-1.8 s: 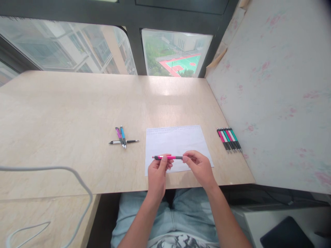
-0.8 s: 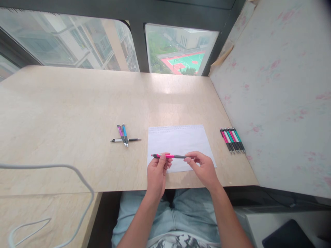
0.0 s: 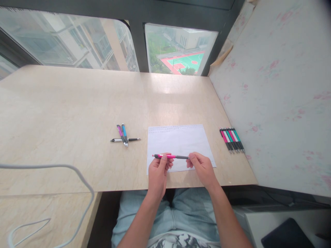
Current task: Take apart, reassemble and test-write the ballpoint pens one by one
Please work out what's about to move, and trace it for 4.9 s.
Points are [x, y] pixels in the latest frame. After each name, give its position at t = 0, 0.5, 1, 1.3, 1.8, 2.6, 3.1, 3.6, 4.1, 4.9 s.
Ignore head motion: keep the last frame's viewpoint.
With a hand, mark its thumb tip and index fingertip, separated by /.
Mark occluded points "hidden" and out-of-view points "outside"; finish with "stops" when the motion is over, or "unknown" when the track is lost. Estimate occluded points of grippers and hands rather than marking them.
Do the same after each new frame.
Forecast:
pink pen barrel: [164, 156] [163, 156] [163, 156] [161, 155] [163, 154] [158, 152] [157, 152] [157, 152] [158, 153] [150, 151]
black pen grip section: [182, 157] [182, 156] [182, 156] [187, 156] [197, 152] [188, 138] stops
thin ink refill: hidden hidden [175, 155] [175, 156] [177, 154] [174, 152] [173, 152] [173, 152] [172, 155] [166, 153]
left hand: [166, 155]/[170, 155] [165, 154]/[169, 155] [164, 154]/[168, 155] [162, 153]/[166, 154] [162, 155]/[165, 154] [159, 153]/[163, 151] [158, 152]/[162, 151] [159, 152]/[162, 151] [161, 153]/[163, 151] [153, 151]/[154, 150]
right hand: [190, 155]/[187, 163] [188, 158]/[185, 155] [189, 157]/[188, 156] [193, 158]/[192, 156] [207, 154]/[207, 151] [191, 142]/[192, 145] [191, 143]/[192, 146] [190, 143]/[192, 145] [179, 156]/[176, 158] [186, 141]/[183, 140]

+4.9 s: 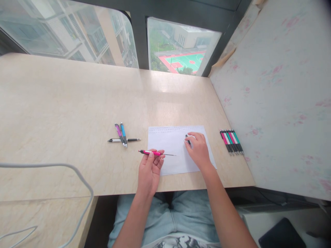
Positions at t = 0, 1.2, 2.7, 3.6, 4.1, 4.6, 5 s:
pink pen barrel: [152, 153] [155, 155] [162, 156] [161, 157] [158, 155] [165, 161] [170, 161]
thin ink refill: [169, 155] [182, 155] [181, 146] stops
left hand: [154, 153]/[155, 151] [157, 155]/[159, 154] [166, 158]/[165, 154] [163, 157]/[165, 156] [160, 156]/[162, 153] [170, 162]/[172, 159] [172, 161]/[167, 151]
right hand: [188, 142]/[185, 141] [189, 162]/[187, 163] [183, 158]/[181, 159] [177, 143]/[176, 144] [178, 144]/[175, 141] [176, 158]/[170, 155] [185, 165]/[180, 161]

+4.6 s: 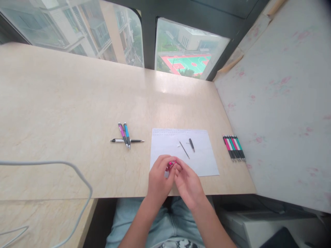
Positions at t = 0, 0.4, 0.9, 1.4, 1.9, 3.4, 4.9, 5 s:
pink pen barrel: [170, 165] [175, 165] [171, 166] [171, 166] [177, 163] [177, 149] [177, 148] [175, 149]
left hand: [176, 167]/[177, 163] [178, 165]/[172, 154] [170, 163]/[169, 162] [170, 162]/[165, 157] [178, 167]/[172, 154] [172, 164]/[172, 167] [169, 164]/[170, 167] [167, 163]/[169, 166]
right hand: [181, 162]/[175, 159] [190, 170]/[185, 166] [188, 175]/[182, 173] [187, 173]/[181, 172] [180, 172]/[178, 173] [212, 159]/[208, 163] [176, 155]/[179, 154] [179, 155]/[179, 154]

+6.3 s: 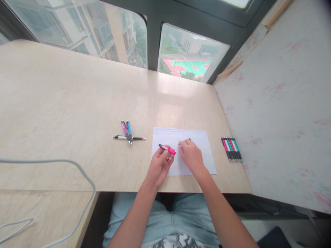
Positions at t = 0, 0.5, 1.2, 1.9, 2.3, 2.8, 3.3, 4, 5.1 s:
pink pen barrel: [167, 149] [167, 149] [170, 151] [171, 151] [170, 150] [169, 149] [170, 149] [169, 149] [174, 155]
thin ink refill: [183, 145] [183, 145] [183, 145] [183, 145] [184, 148] [180, 157] [181, 155] [189, 161] [185, 161]
small white plastic click piece: [179, 144] [180, 149] [181, 154] hidden hidden hidden hidden hidden hidden
left hand: [169, 151]/[169, 148] [169, 151]/[169, 147] [173, 153]/[172, 150] [173, 153]/[172, 150] [172, 152]/[171, 149] [171, 151]/[170, 148] [172, 151]/[170, 148] [171, 151]/[169, 147] [175, 156]/[173, 153]
right hand: [181, 147]/[179, 146] [181, 150]/[179, 150] [184, 155]/[181, 155] [182, 158]/[179, 157] [191, 158]/[189, 153] [189, 157]/[185, 155] [190, 160]/[186, 159] [198, 168]/[194, 170] [192, 162]/[193, 171]

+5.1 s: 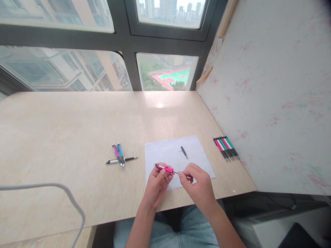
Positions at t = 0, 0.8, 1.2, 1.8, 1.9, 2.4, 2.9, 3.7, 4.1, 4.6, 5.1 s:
pink pen barrel: [164, 169] [160, 165] [159, 166] [158, 164] [158, 164] [158, 164] [158, 165] [160, 166] [159, 165] stops
thin ink refill: [176, 173] [175, 167] [175, 167] [173, 164] [173, 164] [173, 164] [174, 164] [174, 167] [174, 164] stops
small metal spring: [179, 152] [179, 152] hidden hidden hidden [188, 164] [181, 166] [176, 167] hidden hidden hidden
left hand: [166, 170]/[165, 167] [161, 167]/[162, 163] [160, 167]/[161, 163] [160, 165]/[161, 162] [160, 165]/[160, 162] [160, 166]/[160, 162] [161, 166]/[161, 163] [163, 167]/[163, 165] [161, 166]/[161, 163] stops
right hand: [182, 173]/[185, 182] [185, 161]/[183, 159] [182, 152]/[180, 153] [181, 162]/[177, 160] [182, 163]/[176, 162] [188, 164]/[189, 163] [184, 168]/[184, 166] [179, 167]/[178, 167] [180, 166]/[179, 159] [186, 157]/[188, 155] [192, 159]/[191, 154]

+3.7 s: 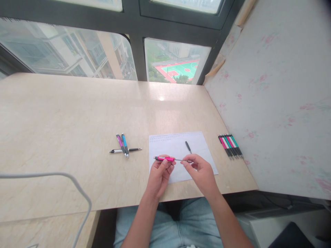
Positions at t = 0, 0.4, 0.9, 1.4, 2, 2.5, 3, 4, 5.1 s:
black pen grip section: [188, 147] [188, 147] [188, 147] [194, 150] [198, 160] [197, 158] [199, 158] [185, 162] [185, 163]
right hand: [184, 162]/[183, 161] [185, 160]/[184, 153] [189, 152]/[191, 149] [197, 155]/[196, 149] [202, 164]/[200, 161] [203, 162]/[200, 158] [205, 161]/[203, 157] [190, 164]/[187, 163] [192, 162]/[192, 170]

